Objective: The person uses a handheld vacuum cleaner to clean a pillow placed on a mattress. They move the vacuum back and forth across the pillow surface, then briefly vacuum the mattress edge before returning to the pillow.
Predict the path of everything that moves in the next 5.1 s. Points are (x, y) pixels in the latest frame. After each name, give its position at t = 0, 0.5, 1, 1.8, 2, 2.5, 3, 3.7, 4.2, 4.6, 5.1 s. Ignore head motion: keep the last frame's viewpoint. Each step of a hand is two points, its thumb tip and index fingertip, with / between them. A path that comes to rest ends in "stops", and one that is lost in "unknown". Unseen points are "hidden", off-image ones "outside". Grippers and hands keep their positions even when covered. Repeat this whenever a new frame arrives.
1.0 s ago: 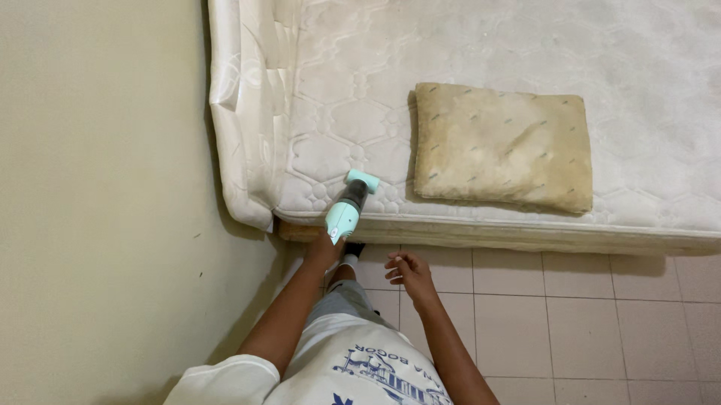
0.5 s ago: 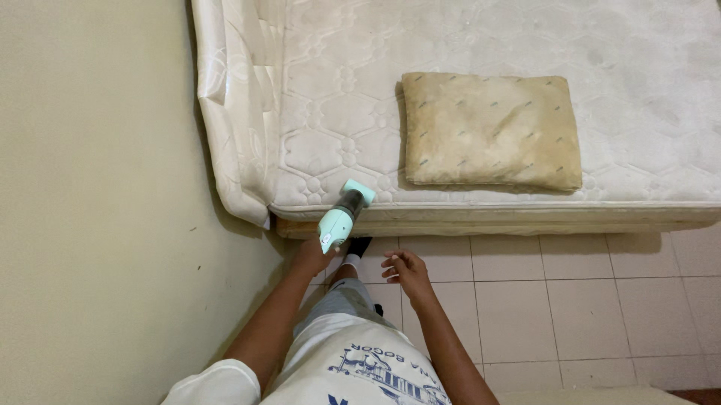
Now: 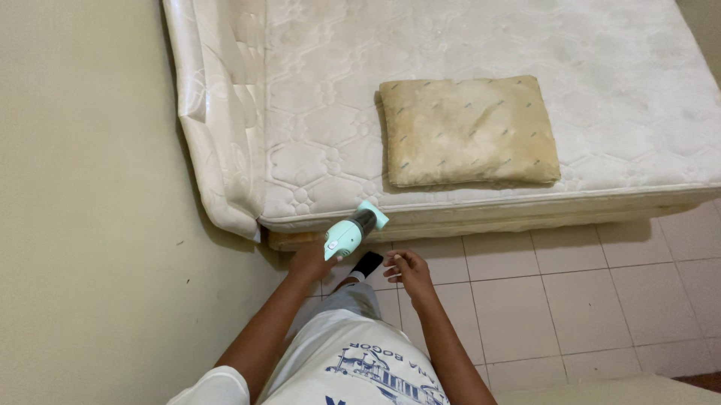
mint green handheld vacuum: (350, 231) (371, 219) (397, 166) (414, 152) (427, 153) (472, 160) (477, 159) (475, 150) (469, 145) (488, 139) (564, 143)
yellowish patterned pillow: (467, 130) (467, 130) (467, 130) (467, 130) (467, 130) (467, 130) (467, 130) (397, 84) (395, 83) (428, 76) (542, 82)
left hand: (341, 260)/(329, 247) (351, 248)/(342, 234) (374, 197)/(364, 187) (397, 184)/(399, 154) (407, 170)/(414, 164) (417, 169)/(420, 169) (411, 173)/(411, 165) (387, 162)/(389, 160) (387, 161)/(387, 162) (410, 156)/(407, 158) (493, 156)/(480, 159)
right hand: (397, 256)/(389, 255) (385, 250)/(378, 248) (388, 202)/(377, 206) (399, 173)/(394, 178) (419, 176)/(414, 182) (477, 182)/(473, 191) (480, 185)/(483, 188) (481, 176)/(484, 177) (478, 175)/(481, 175) (499, 172)/(500, 172) (580, 183)/(579, 180)

